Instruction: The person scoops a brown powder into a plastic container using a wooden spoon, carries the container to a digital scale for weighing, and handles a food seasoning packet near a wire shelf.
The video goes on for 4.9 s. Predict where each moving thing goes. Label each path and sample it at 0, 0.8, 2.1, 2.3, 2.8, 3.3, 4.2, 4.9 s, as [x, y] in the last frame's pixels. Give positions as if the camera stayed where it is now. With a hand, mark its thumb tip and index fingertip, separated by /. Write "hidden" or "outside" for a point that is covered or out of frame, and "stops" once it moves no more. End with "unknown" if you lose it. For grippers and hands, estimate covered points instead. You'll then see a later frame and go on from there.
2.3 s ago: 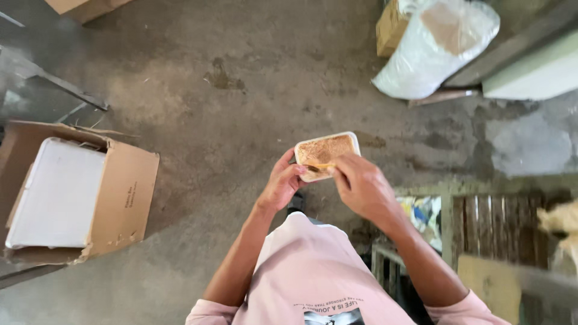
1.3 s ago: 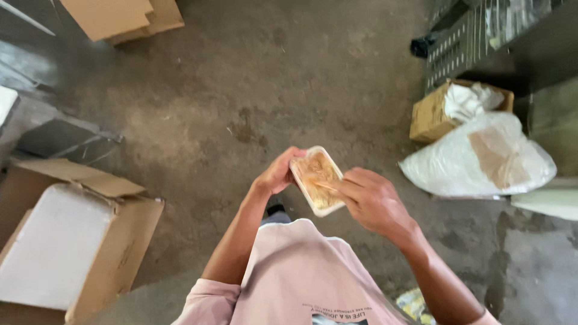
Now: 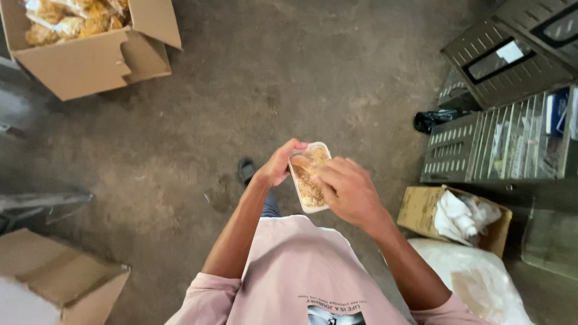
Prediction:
small plastic container of brown powder: [312, 177] [290, 0] outside outside outside outside outside outside
wooden measuring spoon: [308, 167] outside outside outside outside outside outside outside
left hand: [301, 145]/[315, 153] outside outside outside outside outside outside outside
right hand: [319, 183]/[312, 172] outside outside outside outside outside outside outside

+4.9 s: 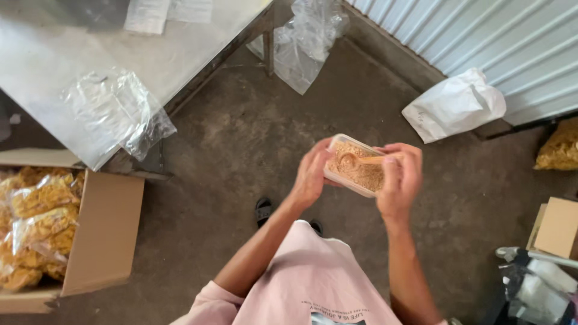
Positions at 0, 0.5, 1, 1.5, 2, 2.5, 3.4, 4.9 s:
small plastic container of brown powder: [356, 166] [323, 149] [264, 122] [202, 62] outside outside outside [103, 24]
wooden measuring spoon: [365, 161] [331, 142] [271, 110] [202, 40] outside outside outside [115, 31]
left hand: [326, 152]/[337, 141] [293, 135]/[308, 126] [239, 115]/[253, 108] [173, 65]/[182, 58] outside outside outside [117, 35]/[109, 40]
right hand: [378, 154]/[374, 156] [349, 139]/[349, 140] [281, 117]/[281, 112] [215, 42]/[214, 41] outside outside outside [115, 18]/[123, 26]

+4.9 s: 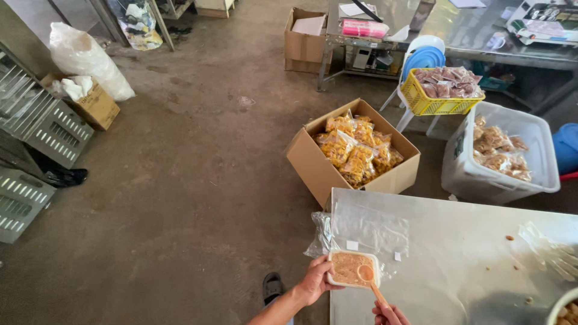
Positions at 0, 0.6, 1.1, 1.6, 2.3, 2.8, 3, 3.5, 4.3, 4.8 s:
small plastic container of brown powder: [352, 269] [276, 170] [242, 87] [210, 15] outside outside outside outside outside outside
wooden measuring spoon: [373, 285] [299, 186] [266, 90] [222, 7] outside outside outside outside outside outside
left hand: [333, 268]/[339, 260] [261, 175]/[267, 169] [231, 95]/[236, 93] [201, 20]/[205, 21] outside outside outside outside outside outside
right hand: [382, 298]/[375, 297] [307, 188]/[302, 191] [272, 88]/[269, 91] outside/[224, 4] outside outside outside outside outside outside

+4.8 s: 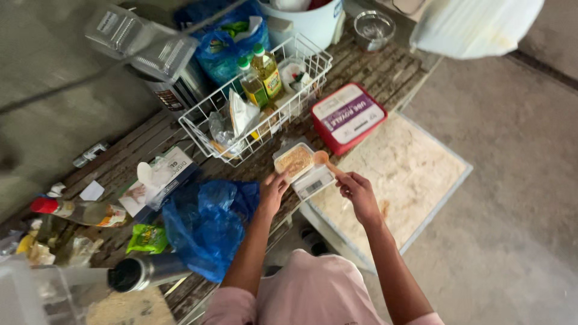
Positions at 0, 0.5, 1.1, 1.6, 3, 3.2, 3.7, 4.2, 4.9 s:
small plastic container of brown powder: [294, 162] [301, 152] stops
wooden measuring spoon: [331, 166] [313, 145] [303, 144] stops
green and white Knorr seasoning packet: [300, 80] [300, 80] [301, 76] [289, 94] [266, 189] [264, 187] [262, 182] [258, 189] [247, 189]
left hand: [284, 171]/[284, 170] [280, 174]/[279, 172] [262, 200]/[263, 199] [260, 155]/[277, 153] [254, 186]/[258, 181] [257, 186]/[254, 182] [247, 195]/[252, 184] [248, 200]/[244, 194] [243, 179]/[244, 184]
right hand: [344, 175]/[337, 178] [319, 127]/[328, 127] [293, 70]/[300, 70] [293, 100]/[290, 88] [286, 190]/[284, 181] [283, 197]/[282, 189] [287, 168]/[286, 171] [267, 169]/[269, 172] [261, 194]/[261, 191]

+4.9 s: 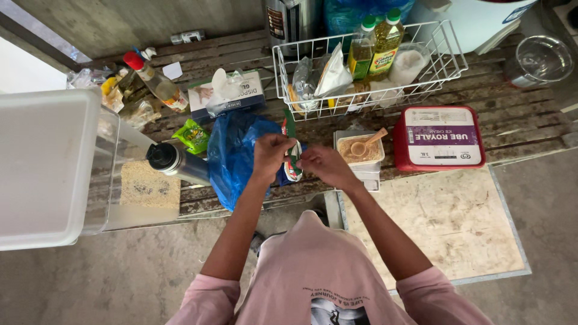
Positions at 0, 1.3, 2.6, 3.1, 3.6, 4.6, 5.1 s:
wooden measuring spoon: [368, 143] [368, 143] [368, 143] [368, 143] [368, 143] [369, 144] [396, 134]
green and white Knorr seasoning packet: [291, 152] [296, 148] [299, 142] [296, 144] [295, 154] [295, 127] [309, 122]
left hand: [294, 141]/[292, 146] [293, 153]/[285, 155] [298, 158]/[290, 151] [293, 150]/[287, 152] [278, 167]/[293, 180] [264, 132]/[272, 121] [276, 129]/[281, 116]
right hand: [300, 165]/[302, 162] [299, 163]/[306, 160] [305, 159]/[314, 150] [306, 169]/[300, 159] [289, 164]/[296, 160] [381, 137]/[375, 127] [410, 142]/[411, 138]

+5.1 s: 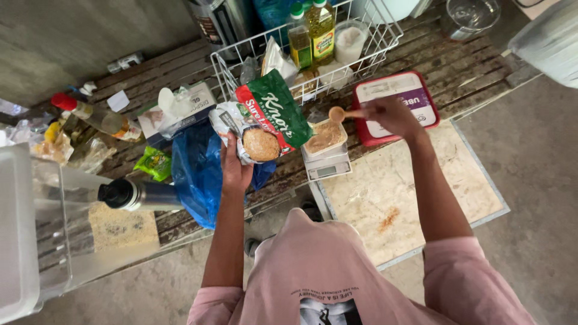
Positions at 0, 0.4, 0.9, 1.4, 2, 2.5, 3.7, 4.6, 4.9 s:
wooden measuring spoon: [350, 114] [391, 110] stops
green and white Knorr seasoning packet: [261, 122] [259, 126] [253, 125] [251, 126] [259, 121] [254, 124] [255, 126] [270, 121] [285, 121]
left hand: [229, 137]/[232, 123] [230, 140]/[237, 128] [224, 142]/[235, 128] [222, 141]/[233, 127] [230, 137]/[240, 124] [226, 141]/[236, 127] [232, 142]/[234, 129] [248, 139]/[242, 124] [261, 140]/[253, 126]
right hand: [365, 118]/[365, 114] [404, 118]/[402, 117] [335, 167]/[330, 156] [319, 181]/[314, 176] [338, 167]/[334, 162] [337, 165]/[334, 160] [345, 146]/[346, 146] [344, 122]/[343, 117] [326, 102]/[323, 97]

